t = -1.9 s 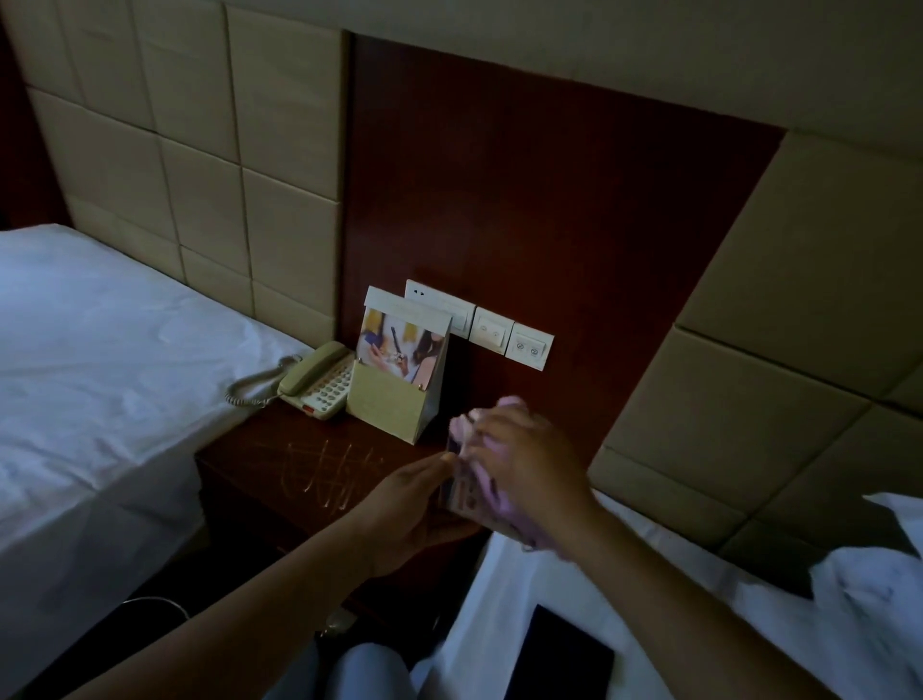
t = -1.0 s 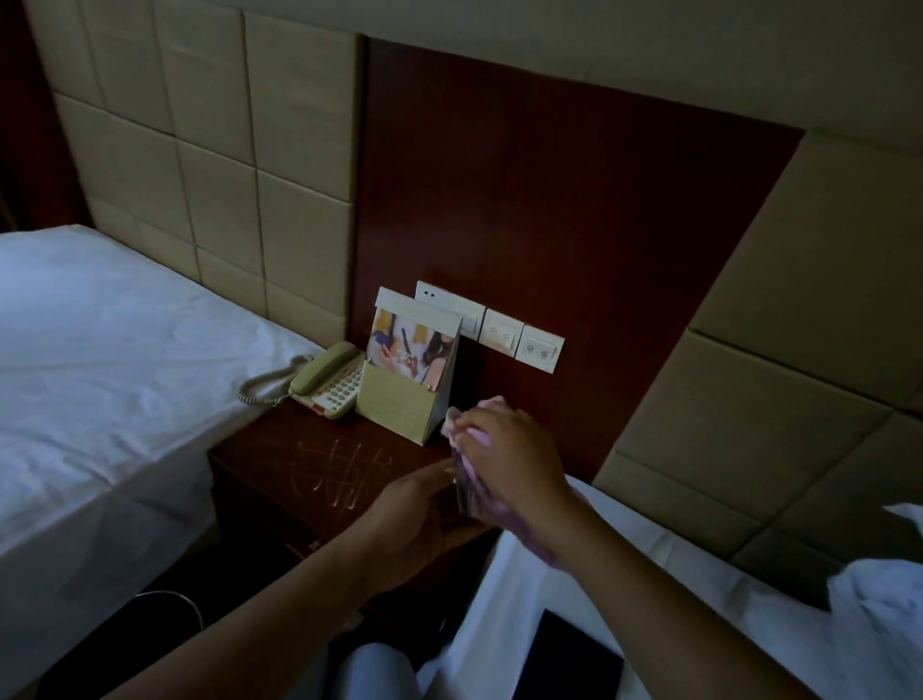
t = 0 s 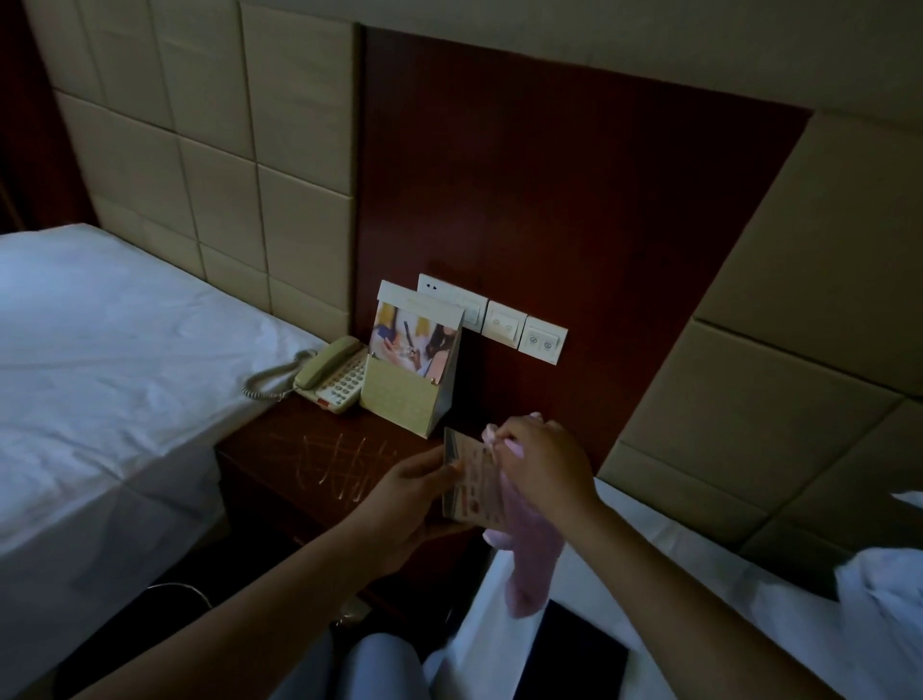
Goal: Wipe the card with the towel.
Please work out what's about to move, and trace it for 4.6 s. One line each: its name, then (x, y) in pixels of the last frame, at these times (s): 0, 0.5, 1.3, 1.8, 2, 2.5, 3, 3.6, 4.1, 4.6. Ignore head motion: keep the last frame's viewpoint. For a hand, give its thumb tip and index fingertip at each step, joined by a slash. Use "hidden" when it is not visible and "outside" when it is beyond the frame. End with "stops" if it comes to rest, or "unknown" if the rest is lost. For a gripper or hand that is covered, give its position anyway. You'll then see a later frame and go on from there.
pink towel: (529, 531) (518, 565) (515, 431) (513, 460) (528, 558) (496, 472) (544, 520) (525, 598) (581, 549) (571, 617)
printed card in clear stand: (475, 481) (470, 482) (460, 457) (456, 465) (461, 484) (455, 462) (471, 444) (453, 415) (466, 467) (514, 486)
left hand: (453, 464)/(475, 449) (451, 465)/(471, 451) (443, 436)/(460, 418) (437, 441)/(448, 422) (439, 459)/(449, 445) (446, 439)/(460, 421) (431, 427)/(444, 408) (416, 400)/(428, 378) (464, 402)/(469, 397) (485, 493)/(487, 491)
right hand: (498, 440)/(491, 442) (498, 471)/(489, 466) (497, 495)/(486, 451) (500, 518)/(485, 484) (505, 535)/(488, 493) (485, 532)/(484, 494) (552, 433)/(536, 440) (495, 510)/(495, 529) (516, 473)/(514, 449) (546, 513)/(541, 523)

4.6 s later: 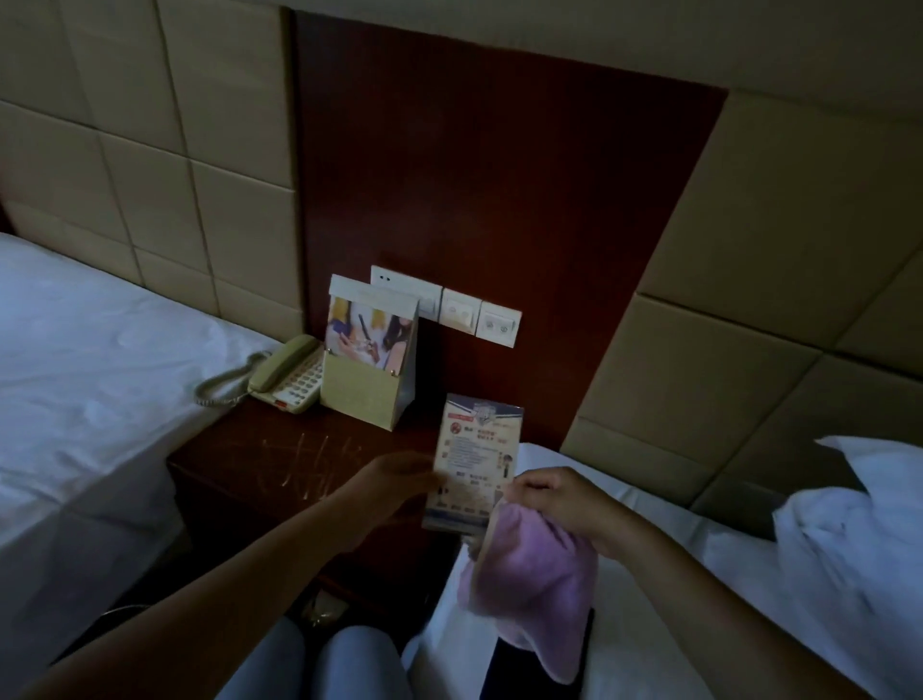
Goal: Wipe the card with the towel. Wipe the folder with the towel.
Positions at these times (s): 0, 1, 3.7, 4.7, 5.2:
pink towel: (534, 585) (595, 524) (418, 624) (257, 596) (256, 587)
printed card in clear stand: (473, 466) (545, 650) stops
yellow-green folder with photo: (369, 354) (369, 354) outside outside outside
left hand: (445, 475)/(447, 474) (517, 595)/(504, 588) (224, 618)/(247, 586) outside/(176, 657) outside
right hand: (506, 489)/(501, 499) (593, 486)/(607, 453) (381, 537)/(390, 534) (199, 624)/(201, 602) (165, 653)/(161, 675)

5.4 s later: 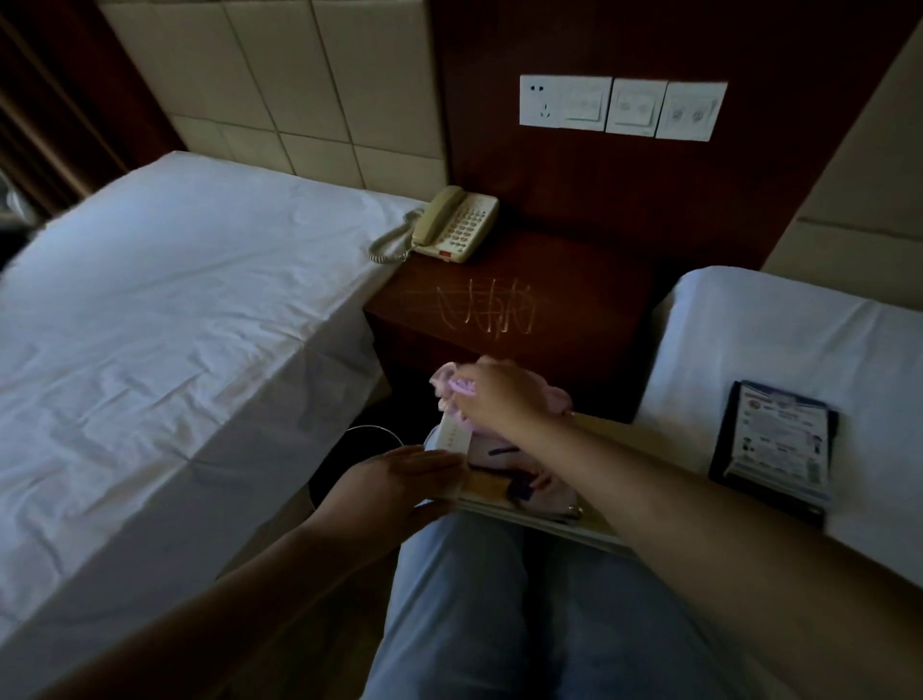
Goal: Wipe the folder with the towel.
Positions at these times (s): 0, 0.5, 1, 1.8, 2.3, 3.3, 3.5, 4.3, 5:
pink towel: (498, 390) (502, 386) (534, 436) (571, 402) (568, 373) (586, 390) (542, 423) (577, 365) (612, 426)
yellow-green folder with photo: (562, 479) (563, 474) (589, 463) (596, 451) (556, 468) (566, 462) (565, 457) (543, 457) (534, 463)
left hand: (448, 506)/(470, 468) (461, 499)/(475, 454) (486, 531)/(483, 402) (503, 508)/(480, 431) (471, 528)/(455, 444) (485, 516)/(456, 424) (480, 524)/(457, 427) (449, 526)/(441, 423) (443, 535)/(431, 427)
right hand: (456, 390)/(456, 390) (456, 401)/(454, 389) (486, 523)/(490, 505) (501, 437)/(496, 420) (498, 402)/(502, 389) (528, 431)/(522, 413) (515, 491)/(518, 490) (552, 386)/(547, 374) (614, 484)/(597, 461)

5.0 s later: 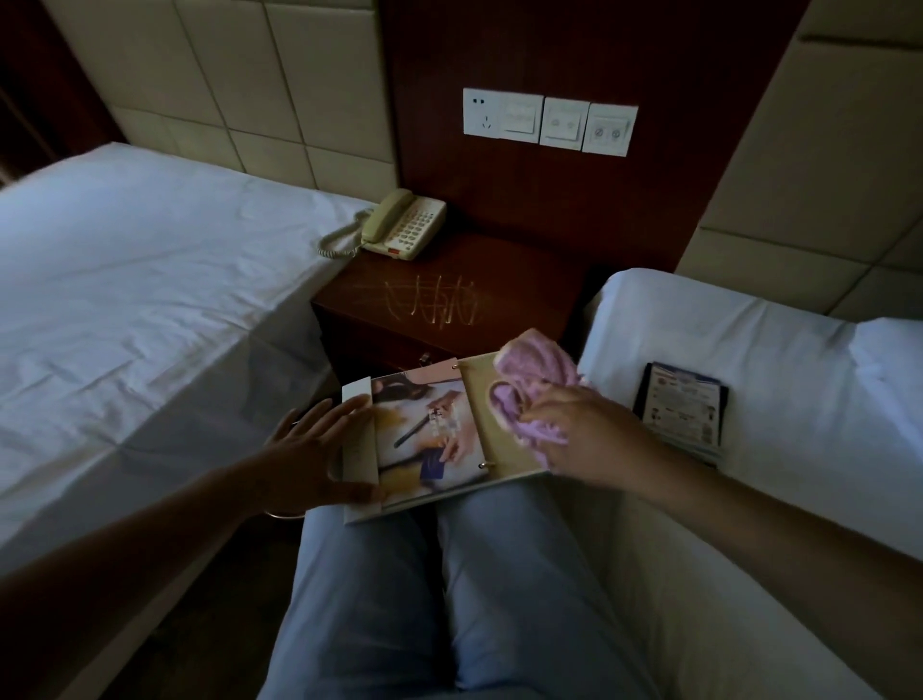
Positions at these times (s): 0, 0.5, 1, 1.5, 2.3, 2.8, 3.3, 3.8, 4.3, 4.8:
pink towel: (531, 390) (552, 409) (568, 374) (626, 408) (610, 367) (584, 386) (497, 348) (486, 385) (429, 358) (390, 367)
yellow-green folder with photo: (464, 429) (461, 432) (467, 429) (479, 440) (452, 355) (471, 425) (455, 427) (440, 418) (469, 418) (476, 420)
left hand: (376, 493)/(369, 399) (366, 499)/(364, 400) (363, 500)/(367, 405) (371, 501)/(379, 404) (322, 360)/(336, 339) (341, 486)/(365, 456) (367, 508)/(392, 467) (386, 531)/(402, 472) (385, 510)/(411, 463) (375, 511)/(402, 475)
right hand: (532, 440)/(519, 422) (549, 472)/(538, 452) (524, 350)/(530, 342) (608, 361)/(622, 350) (571, 343)/(577, 319) (586, 407)/(576, 379) (497, 373)/(482, 327) (434, 454)/(435, 439) (399, 398)/(391, 400) (356, 372)/(352, 377)

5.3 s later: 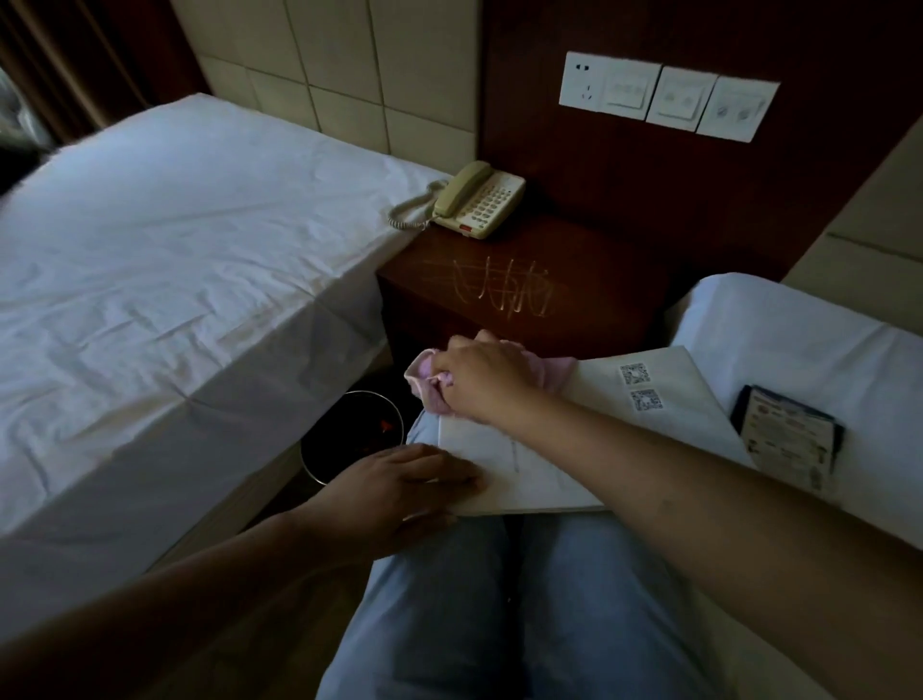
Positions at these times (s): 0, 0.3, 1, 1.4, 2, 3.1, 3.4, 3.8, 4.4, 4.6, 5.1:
pink towel: (483, 372) (501, 397) (543, 430) (661, 407) (602, 393) (568, 365) (543, 373) (587, 380) (547, 439) (558, 443) (594, 378)
yellow-green folder with photo: (584, 433) (594, 435) (632, 442) (581, 460) (526, 441) (517, 458) (537, 458) (524, 456) (535, 454) (530, 457) (526, 448)
left hand: (450, 512)/(481, 473) (451, 521)/(455, 389) (483, 395)/(493, 384) (490, 373)/(494, 371) (436, 412)/(427, 396) (434, 507)/(439, 395) (448, 509)/(450, 398) (446, 503)/(451, 393) (449, 519)/(439, 399) (445, 525)/(438, 400) (449, 512)/(432, 396)
right hand: (437, 379)/(433, 375) (432, 477)/(435, 462) (499, 521)/(487, 504) (604, 424)/(579, 397) (534, 440)/(515, 431) (509, 390)/(493, 383) (470, 394)/(463, 378) (513, 411)/(507, 403) (464, 495)/(459, 456) (504, 507)/(497, 484) (594, 383)/(579, 357)

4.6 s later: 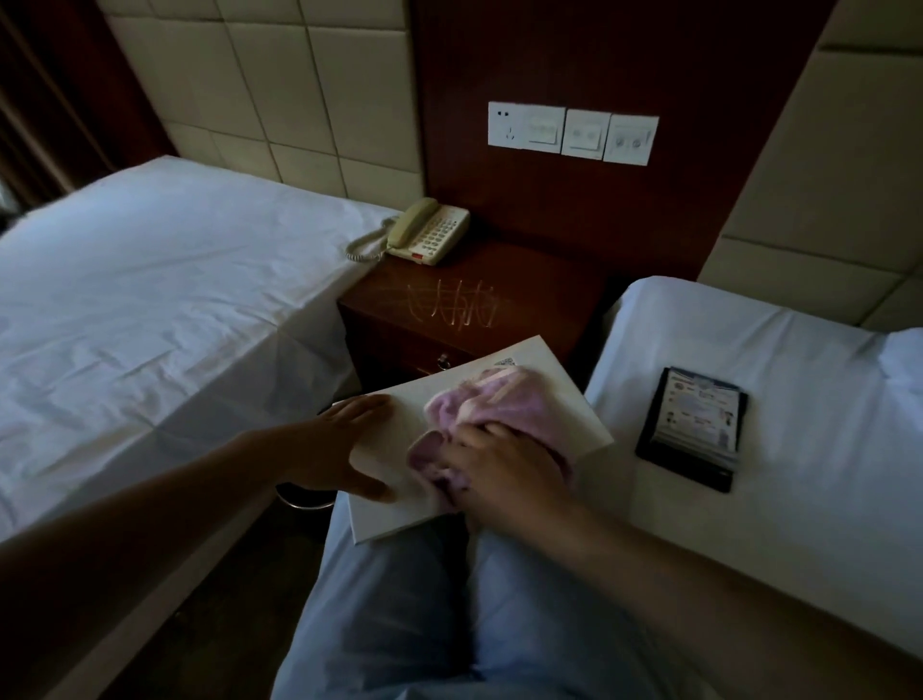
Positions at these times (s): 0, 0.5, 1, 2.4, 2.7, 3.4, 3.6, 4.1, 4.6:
pink towel: (487, 419) (523, 367) (501, 354) (588, 380) (591, 401) (715, 402) (713, 417) (818, 459) (847, 406)
yellow-green folder with photo: (469, 437) (464, 429) (462, 433) (447, 430) (457, 412) (649, 288) (663, 289) (712, 317) (714, 358)
left hand: (392, 499)/(387, 398) (391, 481)/(382, 395) (385, 480)/(385, 394) (378, 482)/(378, 402) unknown
right hand: (444, 478)/(439, 461) (522, 370)/(509, 350) (504, 356)/(487, 342) (578, 436)/(567, 398) (577, 393)/(583, 365) (734, 328)/(730, 347) (742, 337)/(725, 340) (795, 359)/(798, 390) (820, 354)/(843, 364)

